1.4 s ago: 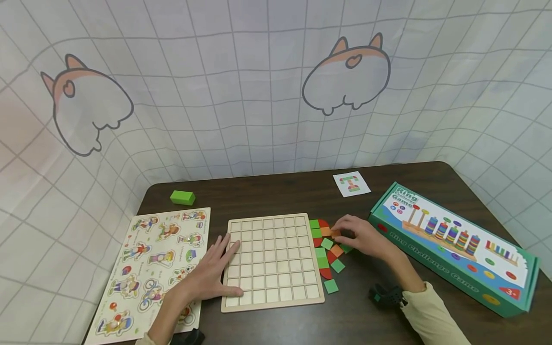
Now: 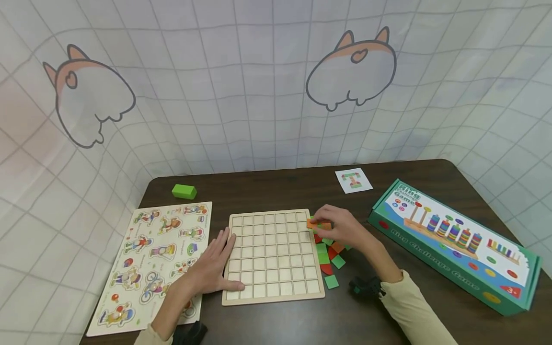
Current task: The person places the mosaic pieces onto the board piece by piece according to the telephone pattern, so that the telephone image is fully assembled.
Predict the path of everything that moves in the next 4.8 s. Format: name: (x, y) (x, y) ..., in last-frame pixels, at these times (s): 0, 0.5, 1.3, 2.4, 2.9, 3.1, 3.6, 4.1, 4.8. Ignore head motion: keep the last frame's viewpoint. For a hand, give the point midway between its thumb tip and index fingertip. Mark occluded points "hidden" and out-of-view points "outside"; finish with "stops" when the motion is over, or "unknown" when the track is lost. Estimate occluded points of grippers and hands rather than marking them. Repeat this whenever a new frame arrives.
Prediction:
orange square tile: (311, 225) (271, 238) stops
orange square tile: (326, 226) (326, 226) (326, 226) (328, 227) (331, 227) (311, 228) (268, 250) stops
right hand: (310, 226) (270, 237) (269, 239) (330, 231) (330, 229) (310, 231) (270, 250) (269, 251) (311, 237)

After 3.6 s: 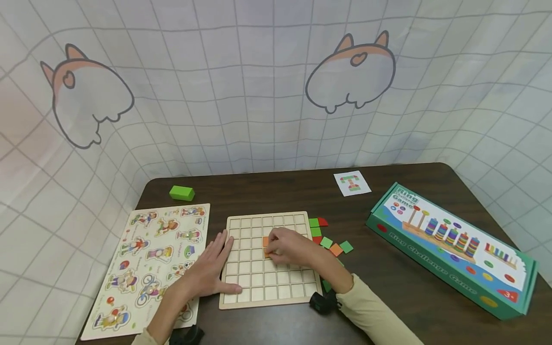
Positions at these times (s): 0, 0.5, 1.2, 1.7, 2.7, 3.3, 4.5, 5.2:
orange square tile: (336, 249) (336, 249) (335, 250) (334, 250) (308, 245) (273, 264) stops
right hand: (268, 253) (267, 254) (310, 240) (334, 250) (306, 246) (272, 263) (282, 252) (326, 238)

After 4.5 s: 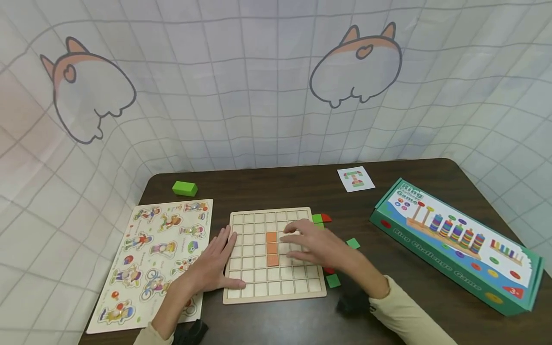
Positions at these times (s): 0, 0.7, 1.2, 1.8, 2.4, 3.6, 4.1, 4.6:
red quarter-circle tile: (326, 218) (326, 218) (326, 218) (325, 217) (305, 233) (284, 261) stops
right hand: (285, 248) (329, 234) (323, 220) (321, 220) (301, 232) (281, 262) (310, 235) (317, 240)

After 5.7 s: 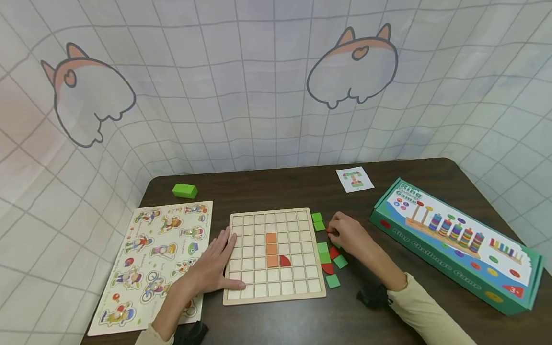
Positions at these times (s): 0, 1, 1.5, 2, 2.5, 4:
red quarter-circle tile: (330, 230) (308, 231) (263, 246) (264, 246) (265, 243) (259, 264)
right hand: (326, 235) (302, 230) (260, 247) (261, 247) (261, 245) (259, 262)

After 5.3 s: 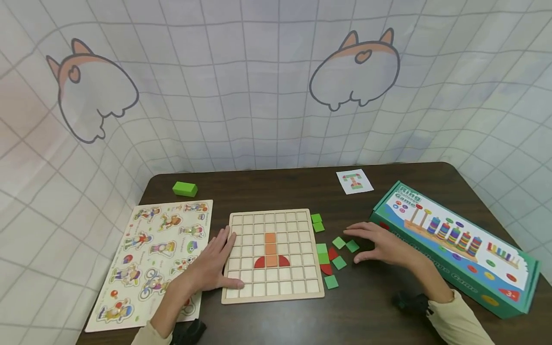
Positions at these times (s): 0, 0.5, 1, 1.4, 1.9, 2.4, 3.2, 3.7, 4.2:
green square tile: (352, 245) (352, 245) (352, 245) (352, 245) (352, 246) (351, 246) (296, 274) (286, 276) (283, 274)
right hand: (344, 242) (349, 238) (346, 244) (349, 248) (351, 251) (349, 248) (298, 274) (286, 277) (284, 274)

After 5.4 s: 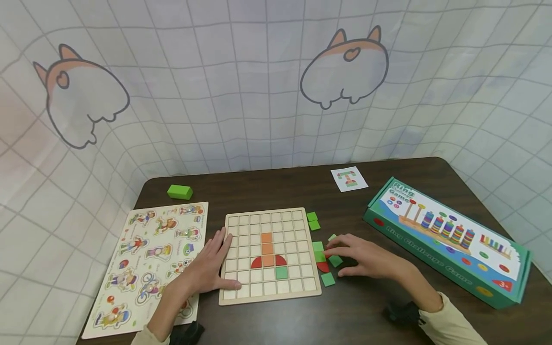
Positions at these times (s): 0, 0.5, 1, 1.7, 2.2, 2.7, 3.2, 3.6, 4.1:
green square tile: (336, 260) (335, 261) (337, 264) (308, 269) (270, 275) stops
right hand: (328, 261) (337, 267) (339, 267) (307, 269) (269, 274) (270, 275) (303, 266) (324, 277) (330, 283)

